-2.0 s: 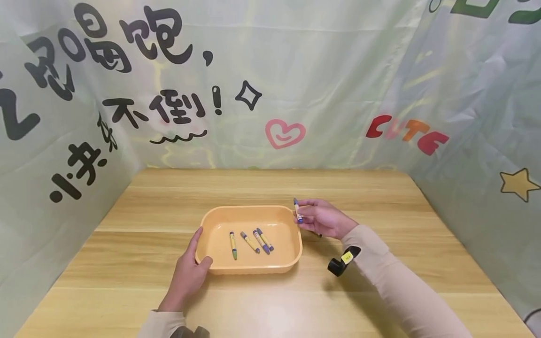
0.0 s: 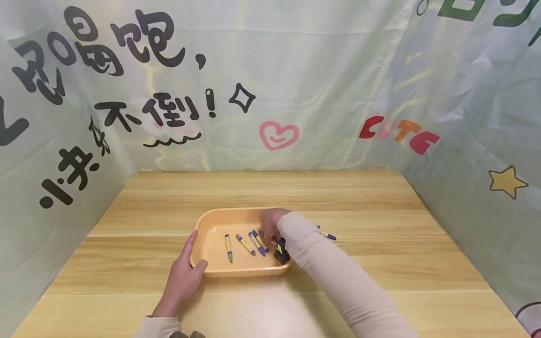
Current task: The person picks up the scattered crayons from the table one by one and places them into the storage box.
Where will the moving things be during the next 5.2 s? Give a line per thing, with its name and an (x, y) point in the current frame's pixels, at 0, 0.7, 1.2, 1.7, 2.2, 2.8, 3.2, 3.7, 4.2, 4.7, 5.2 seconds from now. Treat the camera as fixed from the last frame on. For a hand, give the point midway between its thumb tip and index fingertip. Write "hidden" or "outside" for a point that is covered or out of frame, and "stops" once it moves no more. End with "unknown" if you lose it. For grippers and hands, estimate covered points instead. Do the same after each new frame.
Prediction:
dark blue crayon: (326, 234) (326, 234) (326, 234) (326, 234) (325, 233) (323, 229) (318, 222) (307, 216) (295, 215) (285, 217) (275, 218)
right hand: (278, 240) (274, 235) (280, 210) (318, 222) (325, 236) (327, 230) (319, 222) (307, 216) (295, 214) (286, 214) (277, 216)

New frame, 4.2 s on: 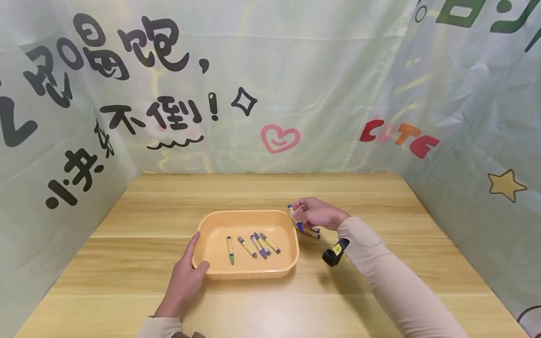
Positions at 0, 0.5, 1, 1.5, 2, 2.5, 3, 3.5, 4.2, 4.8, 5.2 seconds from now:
dark blue crayon: (296, 217) (286, 218) (276, 220) (263, 222) (255, 230) (251, 237) (250, 242) stops
right hand: (296, 216) (287, 216) (278, 217) (264, 220) (256, 233) (254, 237) (252, 244) (255, 240) (271, 218) (302, 213) (309, 225)

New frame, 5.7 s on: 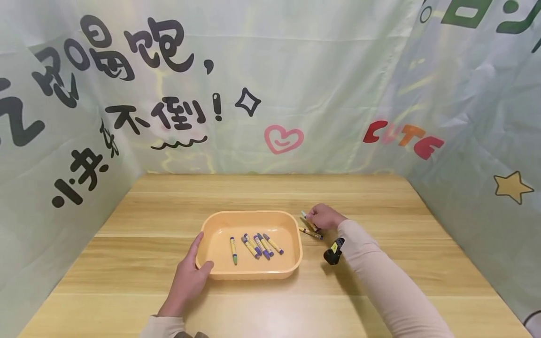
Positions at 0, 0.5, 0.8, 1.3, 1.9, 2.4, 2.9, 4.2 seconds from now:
light blue crayon: (309, 222) (308, 216) (305, 212) (293, 211) (270, 212) (256, 221) (247, 231) (243, 247)
right hand: (313, 221) (309, 217) (306, 212) (294, 208) (271, 210) (256, 217) (249, 231) (246, 244)

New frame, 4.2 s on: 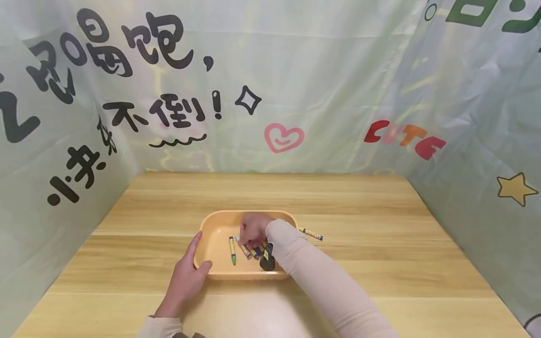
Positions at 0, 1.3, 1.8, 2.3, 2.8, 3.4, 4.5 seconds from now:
yellow crayon: (311, 234) (311, 234) (310, 234) (310, 229) (306, 222) (296, 212) (269, 221)
right hand: (245, 244) (305, 210) (310, 233) (312, 229) (307, 221) (298, 211) (270, 220)

